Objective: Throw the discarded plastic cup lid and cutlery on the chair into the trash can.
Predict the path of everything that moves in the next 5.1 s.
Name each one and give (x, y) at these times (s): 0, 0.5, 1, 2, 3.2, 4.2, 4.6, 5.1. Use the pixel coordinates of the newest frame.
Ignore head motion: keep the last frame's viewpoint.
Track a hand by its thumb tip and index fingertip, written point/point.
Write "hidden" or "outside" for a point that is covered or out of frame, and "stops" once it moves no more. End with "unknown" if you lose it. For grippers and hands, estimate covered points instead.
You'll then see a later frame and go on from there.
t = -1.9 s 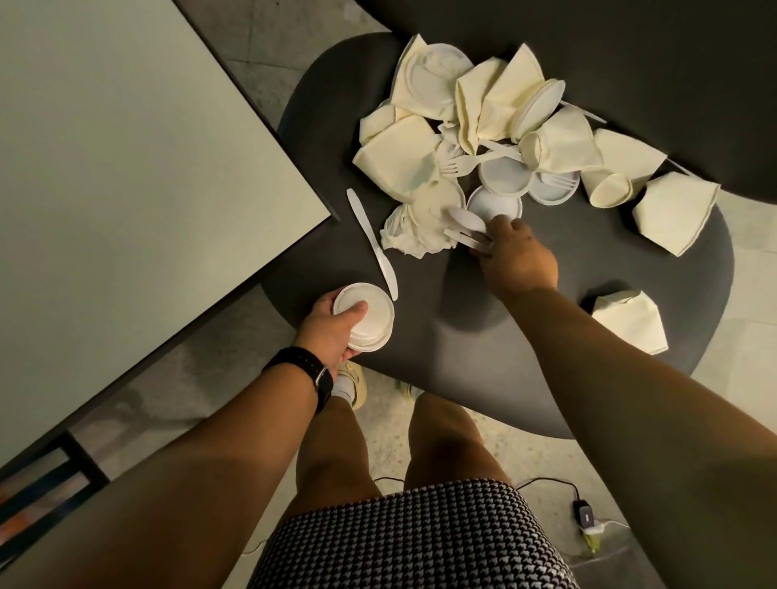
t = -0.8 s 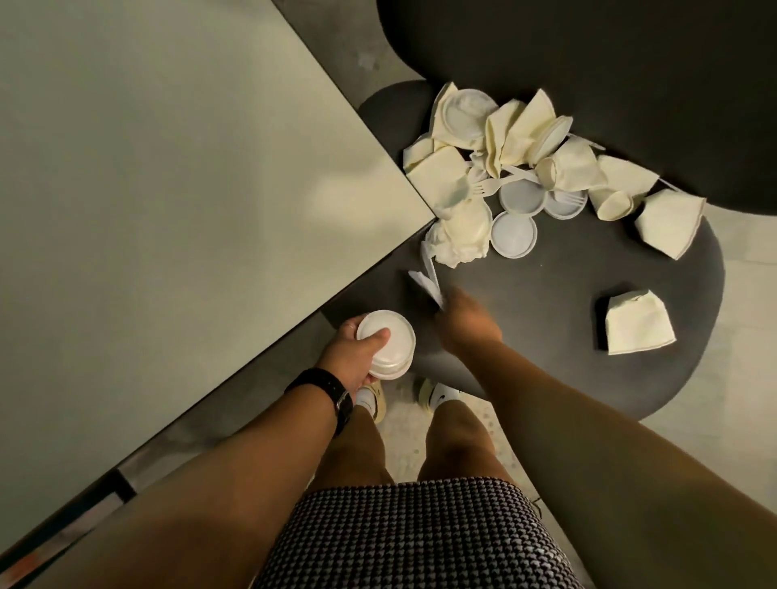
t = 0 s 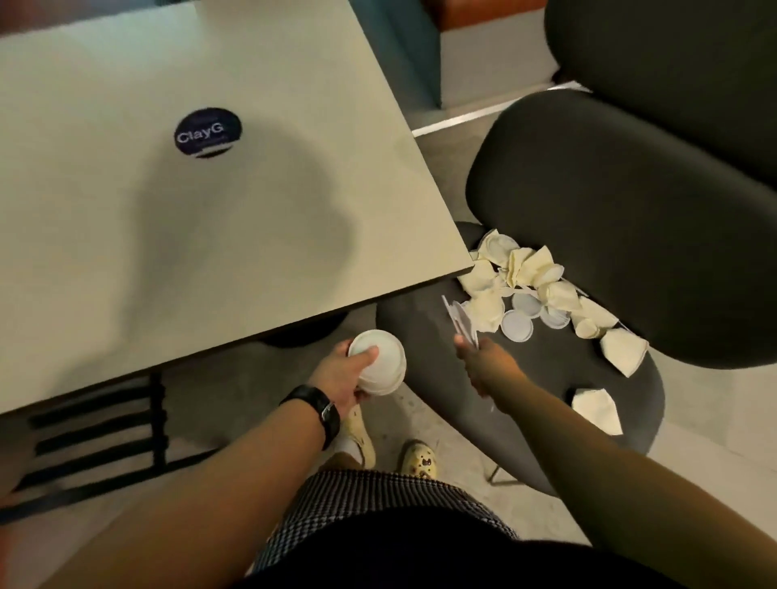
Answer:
stack of white plastic cup lids: (378, 362) (133, 441) outside outside hidden hidden hidden hidden
bunch of white plastic cutlery: (463, 324) (164, 390) outside outside outside hidden hidden hidden
white plastic knife: (458, 323) (131, 413) outside hidden hidden hidden hidden hidden
left hand: (376, 349)/(368, 341) (121, 432)/(121, 422) outside outside outside outside outside (82, 462)/(88, 454)
right hand: (455, 331)/(462, 351) (169, 418)/(186, 431) outside outside outside outside outside (111, 478)/(135, 458)

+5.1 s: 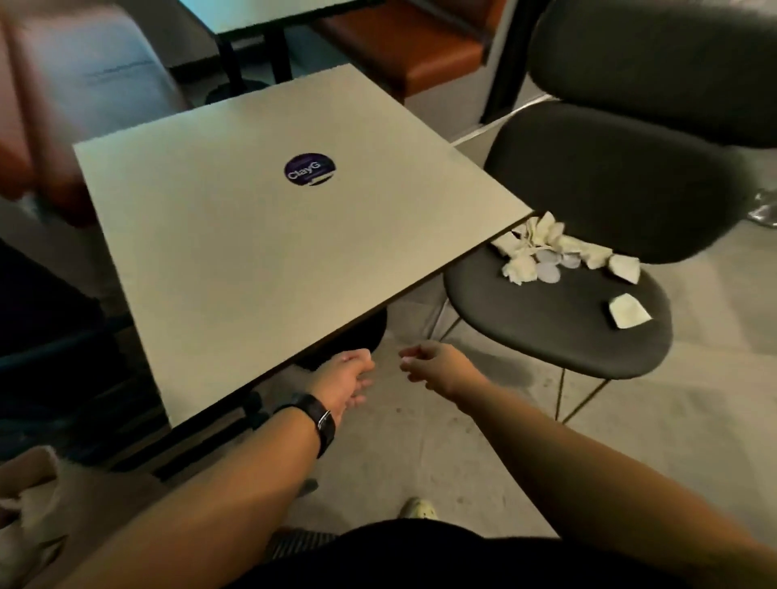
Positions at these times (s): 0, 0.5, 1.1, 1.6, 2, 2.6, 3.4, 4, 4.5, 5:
white plastic cup lids: (549, 273) (549, 273) (549, 273) (549, 273) (549, 273) (548, 272) (549, 260) (527, 279) (525, 281) (544, 268)
translucent plastic cup lid: (548, 257) (548, 257) (548, 257) (548, 257) (548, 257) (547, 273) (549, 263) (524, 280) (523, 283) hidden
translucent plastic cup lid: hidden hidden (523, 264) (523, 264) (523, 264) (523, 264) (523, 264) (523, 264) (524, 265) (541, 273)
left hand: (372, 359)/(374, 353) (496, 314)/(498, 312) (534, 248)/(537, 250) (549, 256)/(544, 258) (536, 269)/(530, 272) (533, 270)/(532, 273) (540, 262)/(533, 268) (521, 277)/(515, 275) (520, 280)/(514, 275) (532, 259)/(531, 266)
right hand: (402, 359)/(399, 355) (541, 327)/(537, 325) (571, 275)/(565, 280) (581, 267)/(580, 270) (555, 251)/(559, 271) (554, 275)/(561, 275) (549, 258)/(550, 260) (535, 261)/(538, 264) (525, 257)/(530, 262) (547, 266)/(546, 272)

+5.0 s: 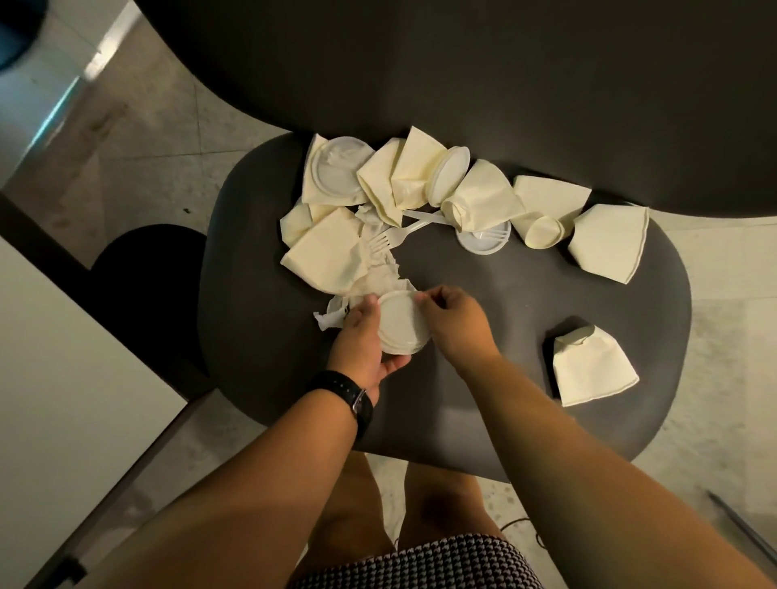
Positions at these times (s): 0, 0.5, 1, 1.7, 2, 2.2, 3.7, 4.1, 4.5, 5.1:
white plastic cup lids: (399, 324) (393, 325) (395, 321) (410, 325) (406, 328) (404, 331) (406, 358) (391, 380) (384, 401) (270, 563)
white plastic cup lid: (447, 176) (442, 176) (454, 183) (408, 323) (403, 326) (402, 328) (402, 351) (389, 371) (382, 388) (292, 490)
translucent plastic cup lid: (483, 236) (483, 236) (483, 236) (483, 236) (483, 236) hidden (500, 280) (491, 301) (484, 328) (370, 445)
white plastic fork: (406, 231) (406, 231) (406, 231) (406, 231) (406, 231) (406, 231) (485, 271) (481, 276) (482, 288) (409, 377)
white plastic fork: (446, 222) (446, 222) (446, 222) (446, 222) (446, 222) (441, 227) (516, 289) (510, 302) (508, 315) outside
left hand: (376, 298)/(384, 296) (389, 312)/(380, 292) (390, 308)/(380, 290) (408, 310)/(397, 289) (402, 313)/(393, 294) (401, 315)/(393, 297) (404, 338)/(396, 321) (390, 360)/(379, 342) (381, 380)/(369, 360) (258, 521)/(247, 465)
right hand: (418, 292)/(418, 305) (463, 195)/(454, 138) (465, 194)/(468, 177) (434, 278)/(444, 264) (459, 256)/(470, 205) (443, 249)/(447, 198) (486, 295)/(523, 259) (482, 305)/(520, 273) (490, 325)/(517, 301) (381, 419)/(404, 448)

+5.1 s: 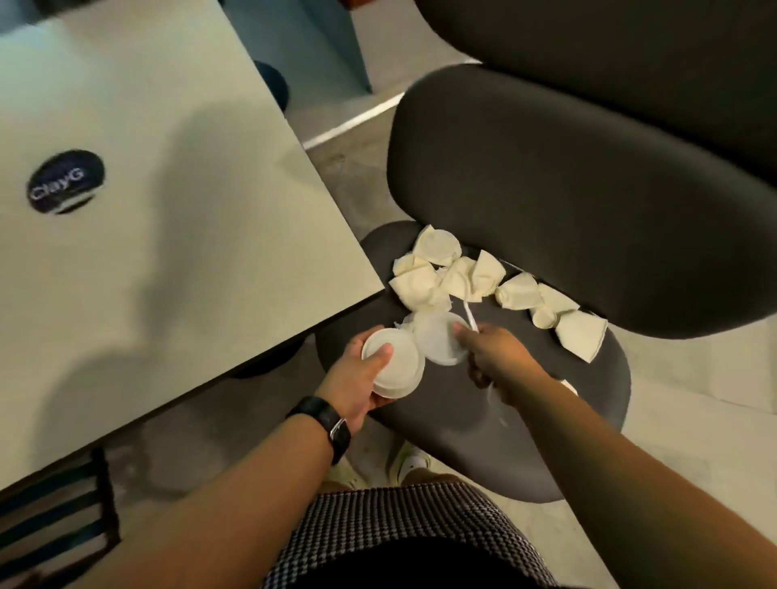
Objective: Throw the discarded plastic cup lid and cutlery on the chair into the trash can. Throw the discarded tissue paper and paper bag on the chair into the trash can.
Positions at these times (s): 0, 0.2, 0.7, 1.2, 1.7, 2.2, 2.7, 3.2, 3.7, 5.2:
white plastic cup lids: (393, 362) (312, 391) outside outside outside hidden hidden hidden hidden hidden
white plastic cup lid: (392, 359) (309, 387) outside outside outside hidden hidden hidden hidden hidden
translucent plastic cup lid: (443, 338) (341, 374) outside outside outside outside hidden hidden hidden hidden
white plastic fork: (469, 313) (391, 311) outside outside outside outside outside hidden hidden hidden
white plastic fork: (494, 402) (424, 411) (170, 502) outside outside outside outside hidden hidden hidden
left hand: (390, 347)/(386, 330) (303, 376)/(301, 355) outside outside outside outside outside outside outside (383, 369)/(386, 358)
right hand: (454, 323)/(457, 346) (373, 333)/(382, 356) outside outside outside outside outside outside outside (441, 422)/(447, 424)

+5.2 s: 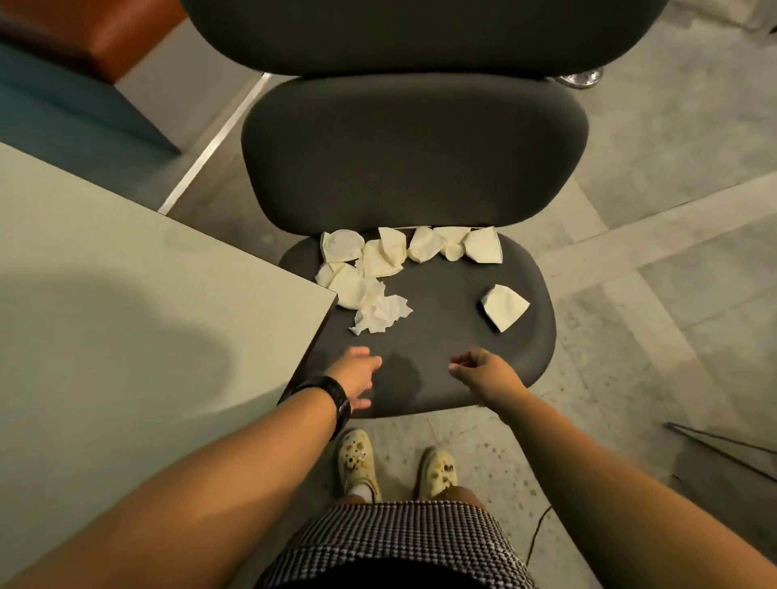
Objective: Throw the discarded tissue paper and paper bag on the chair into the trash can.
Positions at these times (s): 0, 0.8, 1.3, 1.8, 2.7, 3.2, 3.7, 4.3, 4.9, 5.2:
crumpled white tissue: (381, 313) (390, 311) (400, 334) (348, 352) outside outside outside outside outside outside
flattened cream paper bag: (505, 307) (497, 298) (480, 315) (410, 318) outside outside outside outside hidden hidden
left hand: (378, 359)/(372, 351) (399, 328)/(387, 310) (413, 346)/(410, 344) (374, 363)/(363, 363) outside outside outside outside outside outside
right hand: (447, 364)/(451, 363) (488, 315)/(505, 280) (485, 318)/(485, 313) (404, 305)/(410, 305) outside outside outside outside outside outside

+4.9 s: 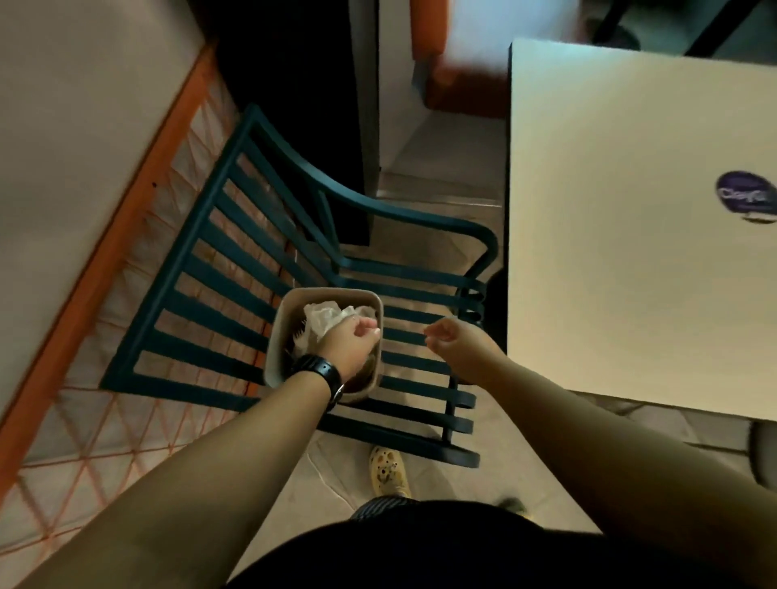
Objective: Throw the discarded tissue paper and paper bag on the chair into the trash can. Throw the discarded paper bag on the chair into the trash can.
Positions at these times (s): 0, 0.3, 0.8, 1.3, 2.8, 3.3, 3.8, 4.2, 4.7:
flattened cream paper bag: outside outside outside outside hidden outside outside outside (573, 471)
flattened cream paper bag: outside outside outside outside outside outside outside outside (654, 423)
left hand: (377, 328)/(380, 320) (527, 340)/(525, 332) outside outside unknown
right hand: (425, 338)/(423, 330) (553, 352)/(545, 342) outside outside outside outside outside outside (670, 414)/(641, 385)

